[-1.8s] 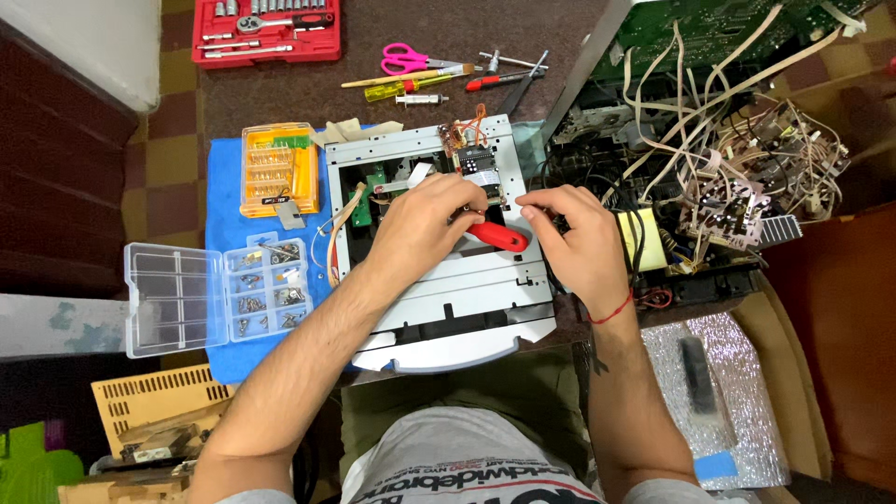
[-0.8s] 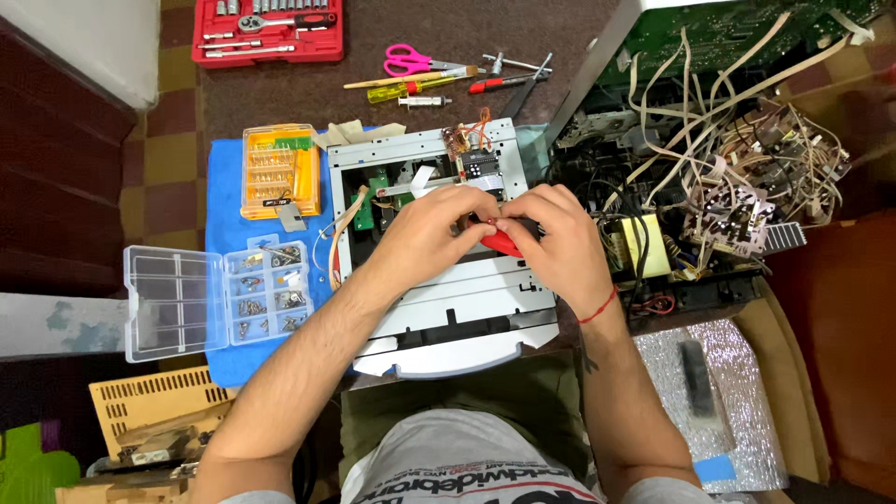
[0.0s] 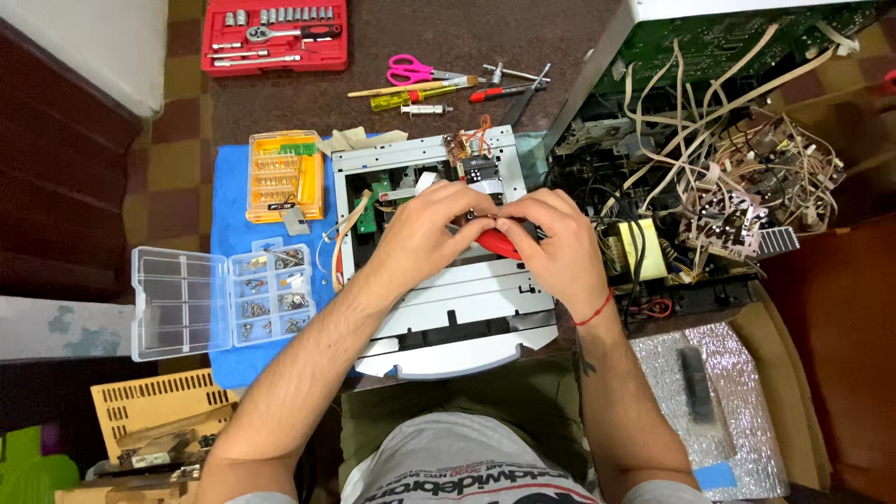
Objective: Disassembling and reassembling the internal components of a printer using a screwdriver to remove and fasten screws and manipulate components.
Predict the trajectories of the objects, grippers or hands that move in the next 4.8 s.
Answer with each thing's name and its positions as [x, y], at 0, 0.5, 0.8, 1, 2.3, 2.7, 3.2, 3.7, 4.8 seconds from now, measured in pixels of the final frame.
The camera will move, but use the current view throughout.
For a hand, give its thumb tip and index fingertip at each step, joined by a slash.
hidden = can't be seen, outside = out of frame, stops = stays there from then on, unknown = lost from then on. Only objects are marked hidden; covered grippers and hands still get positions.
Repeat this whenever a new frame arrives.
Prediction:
red-handled screwdriver: [490, 239] [481, 237] [481, 238] [481, 238] [482, 237] [483, 237] [483, 238] [480, 238] [528, 251]
left hand: [490, 224]/[496, 213] [472, 208]/[482, 202] [461, 214]/[469, 208] [463, 215]/[470, 211] [462, 219]/[466, 218] [457, 218]/[465, 222] [448, 218]/[461, 223] [440, 194]/[454, 196] [463, 223]/[467, 217]
right hand: [503, 219]/[499, 216] [503, 246]/[502, 228] [500, 252]/[498, 233] [501, 253]/[499, 232] [504, 256]/[499, 235] [504, 257]/[498, 235] [504, 259]/[499, 236] [499, 253]/[498, 235] [542, 256]/[543, 239]

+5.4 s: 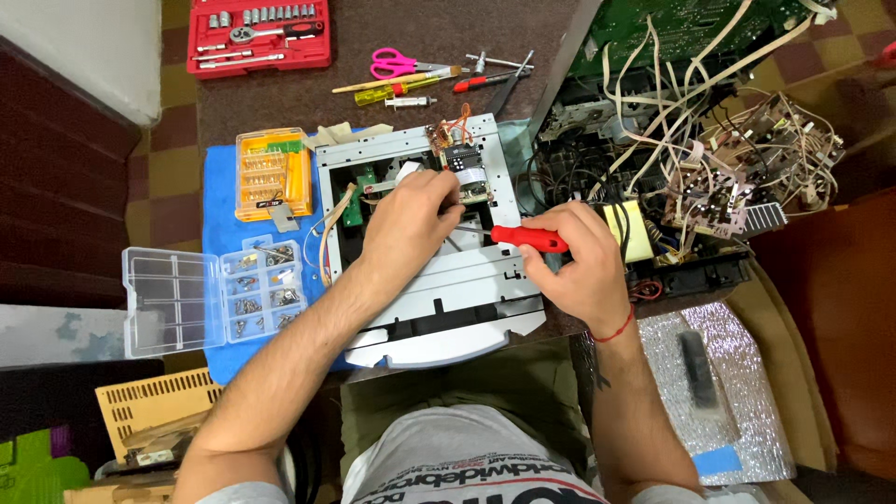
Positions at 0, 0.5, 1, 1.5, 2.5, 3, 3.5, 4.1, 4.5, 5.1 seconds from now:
red-handled screwdriver: [510, 235] [520, 221] [532, 221] [539, 215] [549, 216] [523, 227] [485, 224] [476, 217] [477, 208] [482, 206]
left hand: [455, 210]/[452, 204] [435, 197]/[434, 191] [425, 221]/[426, 218] [437, 225]/[435, 223] [462, 223]/[463, 229] [447, 182]/[438, 185] [421, 141]/[420, 137] [427, 134]/[430, 133] [466, 112]/[469, 113] [474, 126]/[474, 134]
right hand: [522, 240]/[523, 223] [537, 226]/[543, 210] [550, 222]/[566, 205] [556, 221]/[578, 201] [563, 225]/[582, 205] [539, 233]/[558, 212] [499, 227]/[511, 208] [487, 223]/[495, 203] [485, 215]/[489, 199] [491, 215]/[489, 197]

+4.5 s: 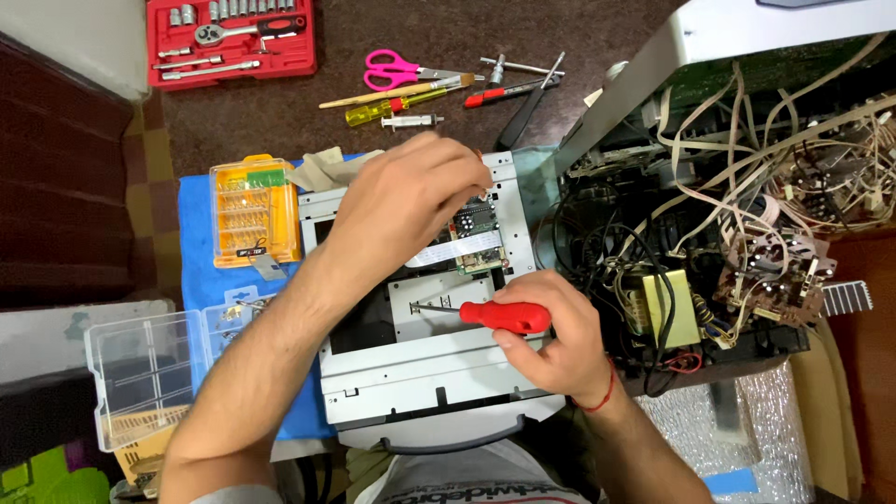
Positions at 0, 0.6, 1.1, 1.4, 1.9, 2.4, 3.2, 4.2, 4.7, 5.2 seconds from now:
left hand: [474, 183]/[477, 189] [484, 184]/[484, 199] [483, 186]/[486, 198] [484, 185]/[485, 198] [483, 182]/[491, 194] [471, 179]/[480, 183] [414, 188]/[422, 186] [392, 193]/[401, 193] [394, 197]/[400, 191] [389, 186]/[395, 182]

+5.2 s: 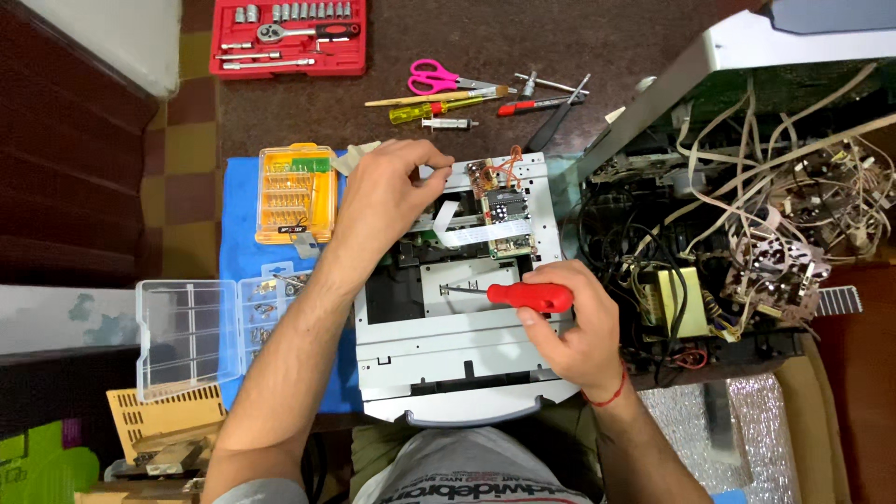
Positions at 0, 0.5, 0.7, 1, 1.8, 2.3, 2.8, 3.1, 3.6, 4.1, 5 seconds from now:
red-handled screwdriver: [511, 294] [511, 296] [516, 297] [517, 288] [633, 277] [653, 276] [672, 281] [672, 283] [661, 287] [652, 285] [666, 287]
left hand: [442, 169]/[447, 166] [426, 160]/[434, 156] [436, 189]/[446, 184] [450, 220]/[461, 218] [536, 298]/[537, 303] [530, 274]/[536, 271] [539, 256]/[544, 255] [535, 245]/[547, 247] [542, 229]/[553, 227] [539, 245]/[553, 242] [553, 283]/[567, 288]
right hand: [521, 302]/[533, 281] [521, 304]/[532, 283] [531, 304]/[545, 282] [534, 305]/[548, 282] [669, 303]/[695, 277] [687, 299]/[715, 278] [705, 302]/[733, 281] [709, 302]/[736, 283] [694, 304]/[723, 280] [689, 302]/[715, 279] [705, 308]/[734, 286]

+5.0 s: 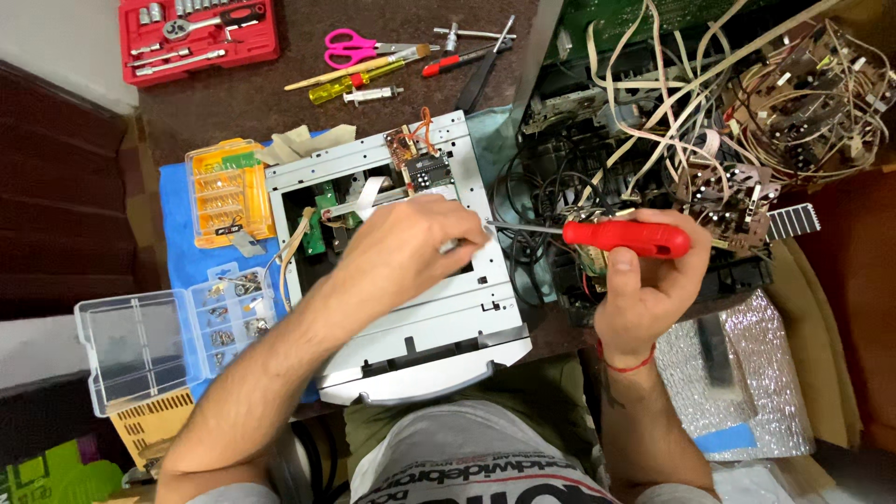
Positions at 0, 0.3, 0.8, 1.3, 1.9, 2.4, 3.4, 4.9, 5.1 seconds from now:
red-handled screwdriver: [589, 234] [592, 238] [591, 243] [588, 244] [587, 248] [520, 260] [441, 251] [449, 246] [447, 246]
small metal screw: hidden hidden hidden hidden hidden [373, 260] [378, 261] [299, 222] [278, 207]
left hand: [469, 247]/[483, 250] [479, 263]/[489, 269] [479, 261]/[487, 260] [484, 265]/[486, 268] [462, 258]/[476, 258] [370, 265]/[381, 257] [364, 264]/[372, 266] [289, 224]/[293, 215] [274, 209]/[274, 201]
right hand: [627, 251]/[660, 222] [628, 253]/[661, 227] [627, 259]/[659, 231] [623, 258]/[656, 230] [627, 264]/[659, 234] [546, 269]/[575, 240] [462, 256]/[482, 221] [472, 245]/[493, 219] [471, 245]/[491, 217]

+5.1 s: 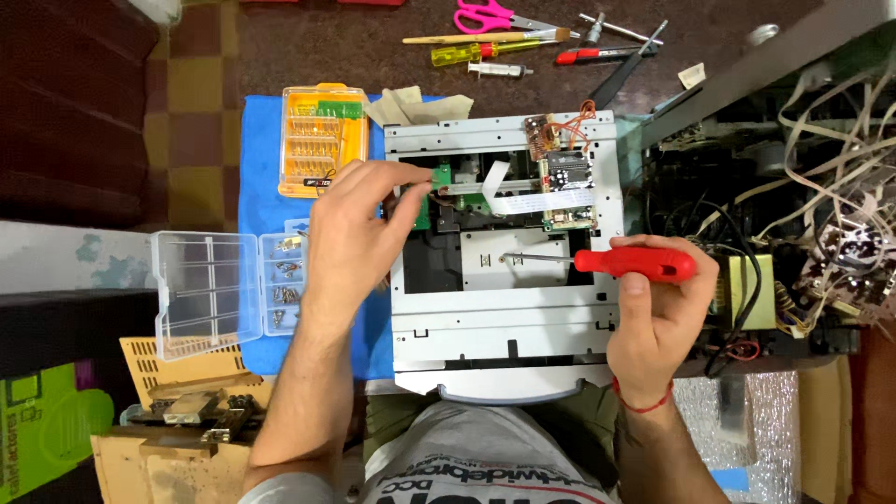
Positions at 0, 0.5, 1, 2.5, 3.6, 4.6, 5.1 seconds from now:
red-handled screwdriver: [599, 262] [593, 263] [655, 266] [707, 202] [728, 201] [698, 194] [696, 193]
small metal screw: [434, 182] [466, 214] [494, 249] hidden hidden hidden hidden
left hand: [427, 183]/[434, 175] [457, 213]/[466, 206] [484, 249]/[494, 247] [525, 256]/[526, 251] [522, 225]/[519, 218] [553, 248]/[552, 223] [551, 250]/[554, 221]
right hand: [638, 269]/[657, 243] [635, 274]/[658, 251] [703, 284]/[738, 251] [714, 214]/[802, 166] [743, 209]/[848, 159] [680, 188]/[784, 148] [665, 181]/[786, 145]

